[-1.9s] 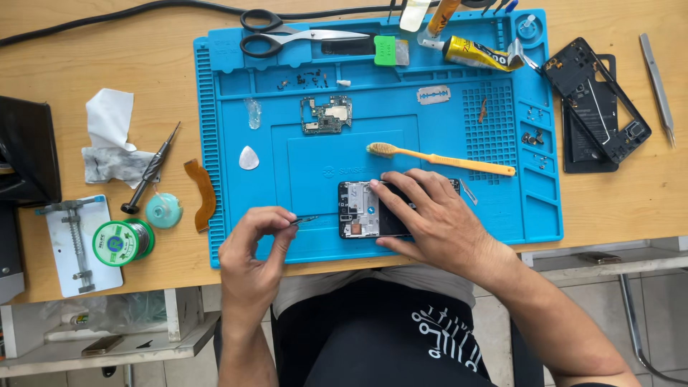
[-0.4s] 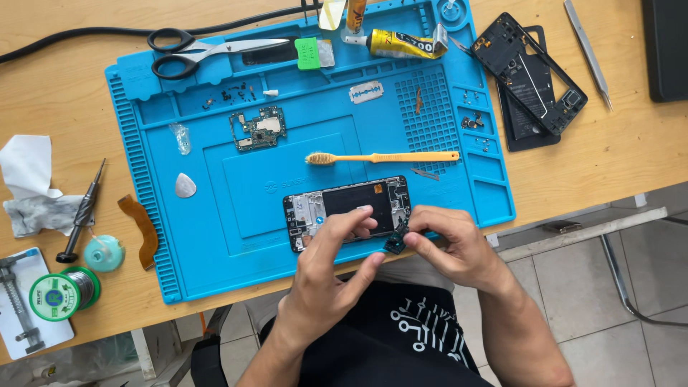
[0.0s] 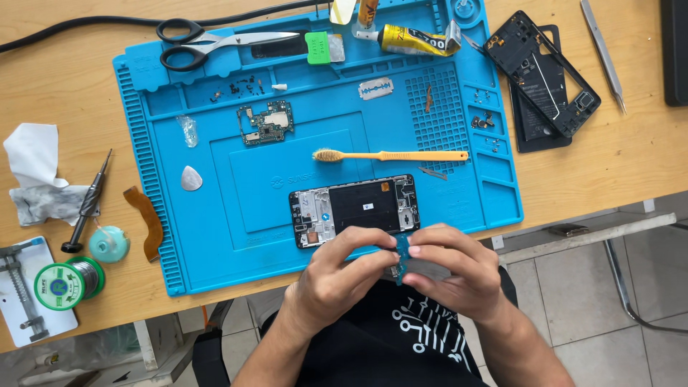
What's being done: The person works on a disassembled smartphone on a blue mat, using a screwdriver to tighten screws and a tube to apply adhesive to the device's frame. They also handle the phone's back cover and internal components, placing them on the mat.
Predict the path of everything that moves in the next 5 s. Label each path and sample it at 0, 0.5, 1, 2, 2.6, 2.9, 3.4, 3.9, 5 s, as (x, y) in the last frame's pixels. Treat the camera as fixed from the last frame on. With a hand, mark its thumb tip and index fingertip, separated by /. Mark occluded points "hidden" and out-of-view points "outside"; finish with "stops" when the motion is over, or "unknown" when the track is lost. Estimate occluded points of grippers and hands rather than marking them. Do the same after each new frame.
small blue-green charging circuit board: (401, 259) (406, 234) (422, 204) (413, 187) (406, 182) (405, 184) (401, 189) (400, 191) (408, 194)
left hand: (389, 258)/(394, 254) (396, 226)/(415, 181) (394, 186)/(400, 182) (383, 183)/(391, 179) (384, 216)/(398, 195) (388, 235)/(399, 195) stops
right hand: (404, 280)/(411, 252) (410, 247)/(409, 243) (426, 213)/(427, 216) (410, 202)/(412, 206) (415, 207)/(406, 198) (410, 216)/(404, 201) (416, 195)/(402, 190) (412, 202)/(401, 193) (434, 200)/(406, 182)

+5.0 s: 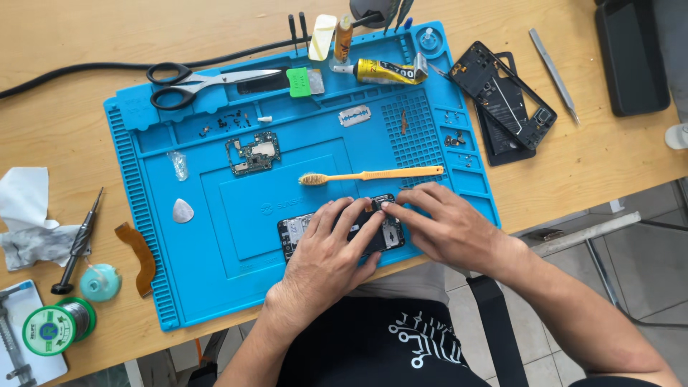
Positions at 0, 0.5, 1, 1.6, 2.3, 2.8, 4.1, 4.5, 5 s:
opened smartphone body: (341, 229) (340, 231) (335, 237) (334, 239) (325, 247) stops
small blue-green charging circuit board: (389, 212) (368, 225) stops
thin white antenna cable: (507, 105) (504, 102) (436, 158) (328, 246) (343, 220) (313, 216) (352, 212) stops
left hand: (376, 254)/(381, 215) (367, 271)/(368, 245) (325, 292)/(323, 277) (319, 256)/(312, 254) (329, 221)/(324, 221) (294, 220)/(296, 221) (338, 209)/(337, 214) stops
right hand: (416, 215)/(388, 200) (517, 124)/(525, 128) unknown

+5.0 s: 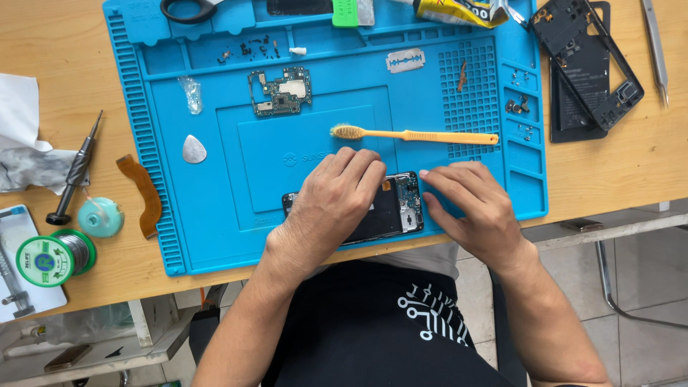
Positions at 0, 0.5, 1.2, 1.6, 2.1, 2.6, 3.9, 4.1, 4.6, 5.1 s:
thin white antenna cable: (393, 176) (392, 176) (393, 177) (392, 176) (392, 178) (393, 178) (388, 178) (389, 178) (360, 186) (352, 187)
left hand: (375, 173)/(376, 177) (375, 173)/(376, 177) (378, 174)/(376, 178) (380, 174)/(377, 176) (378, 179)/(377, 179) (381, 193)/(390, 181) (378, 190)/(389, 181) (375, 190)/(388, 177) (326, 211)/(298, 159) (322, 207)/(301, 164)
right hand: (424, 192)/(415, 178) (426, 190)/(414, 181) (427, 195)/(407, 185) (430, 194)/(408, 184) (434, 192)/(407, 180) (426, 185)/(406, 181) (406, 173)/(407, 172) (406, 174)/(410, 173) (397, 180)/(410, 175) (384, 181)/(400, 174)

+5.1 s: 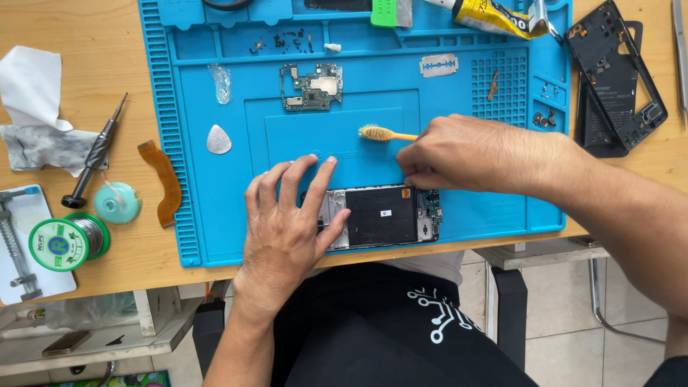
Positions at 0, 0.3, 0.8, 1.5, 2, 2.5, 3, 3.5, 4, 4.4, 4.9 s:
thin white antenna cable: (376, 188) (372, 188) (362, 190) (340, 192) (337, 192) (333, 193) (331, 193) hidden hidden hidden hidden
left hand: (346, 206)/(331, 161) (326, 197)/(330, 156) (318, 194)/(325, 153) (316, 198)/(325, 153) (331, 201)/(329, 198) (331, 199)/(331, 197) (331, 208)/(328, 199) (338, 225)/(323, 191) (392, 223)/(420, 202) (402, 221)/(421, 204) (402, 251)/(418, 205)
right hand: (409, 185)/(426, 179) (397, 187)/(411, 178) (374, 186)/(383, 182) (344, 179)/(360, 179) (346, 187)/(353, 182) (338, 185)/(349, 180) (335, 189)/(349, 180) (349, 188)/(350, 180) (443, 232)/(432, 216) (439, 230)/(429, 215) (456, 224)/(450, 209)

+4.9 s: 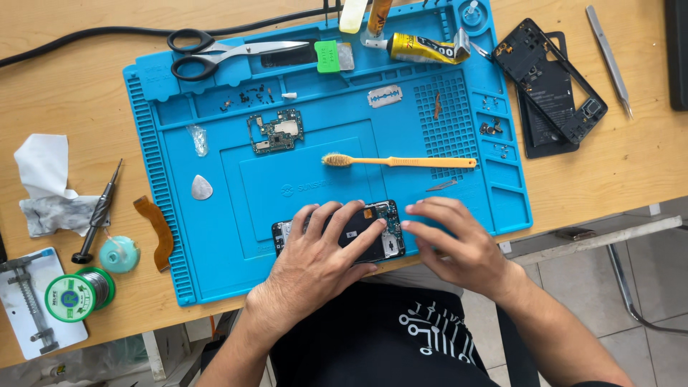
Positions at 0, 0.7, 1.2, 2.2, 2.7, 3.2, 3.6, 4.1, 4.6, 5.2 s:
tiny dark phone component: (496, 129) (496, 129) (503, 131) (452, 194) (453, 196) (398, 264) (380, 242) (388, 228) (388, 220) (389, 220)
left hand: (375, 267)/(380, 222) (357, 262)/(349, 229) (269, 248)/(260, 232) (264, 252)/(261, 243) (261, 254)/(261, 246) (382, 275)/(378, 262) (377, 247)/(377, 242) (382, 228)/(382, 230) (377, 241)/(389, 228) (370, 245)/(386, 228)
right hand: (419, 235)/(408, 222) (513, 128)/(514, 128) (507, 126)/(510, 129) (493, 132)/(497, 125) (463, 192)/(466, 182) (401, 262)/(404, 257) (403, 242)/(399, 232) (412, 234)/(394, 228) (414, 234)/(395, 228) (411, 234)/(389, 228)

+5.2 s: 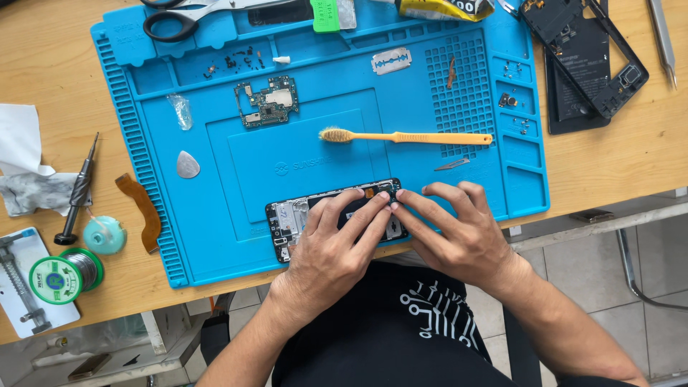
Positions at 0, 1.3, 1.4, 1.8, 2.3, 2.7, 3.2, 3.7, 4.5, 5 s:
precision screwdriver: (81, 189) (81, 189) (81, 189) (83, 176) (96, 200) (450, 250) (638, 86) (645, 83) (635, 76) (490, 202)
opened smartphone body: (337, 219) (334, 223) (334, 224) (338, 223) (338, 223) (338, 223) (340, 224) (340, 222) (339, 224) (327, 238)
left hand: (371, 228)/(389, 211) (379, 220)/(380, 205) (379, 225)/(379, 208) (93, 178)/(73, 162) (81, 205)/(63, 206) (433, 282)/(424, 282) (318, 246)/(296, 229) (299, 242)/(288, 231) (313, 247)/(308, 238) (413, 261)/(409, 241)
right hand: (416, 218)/(392, 211) (477, 32)/(464, 14) (513, 23)/outside outside (548, 179)/(552, 157) (476, 245)/(505, 181) (619, 79)/outside (630, 72)/outside (620, 69)/outside (512, 203)/(583, 149)

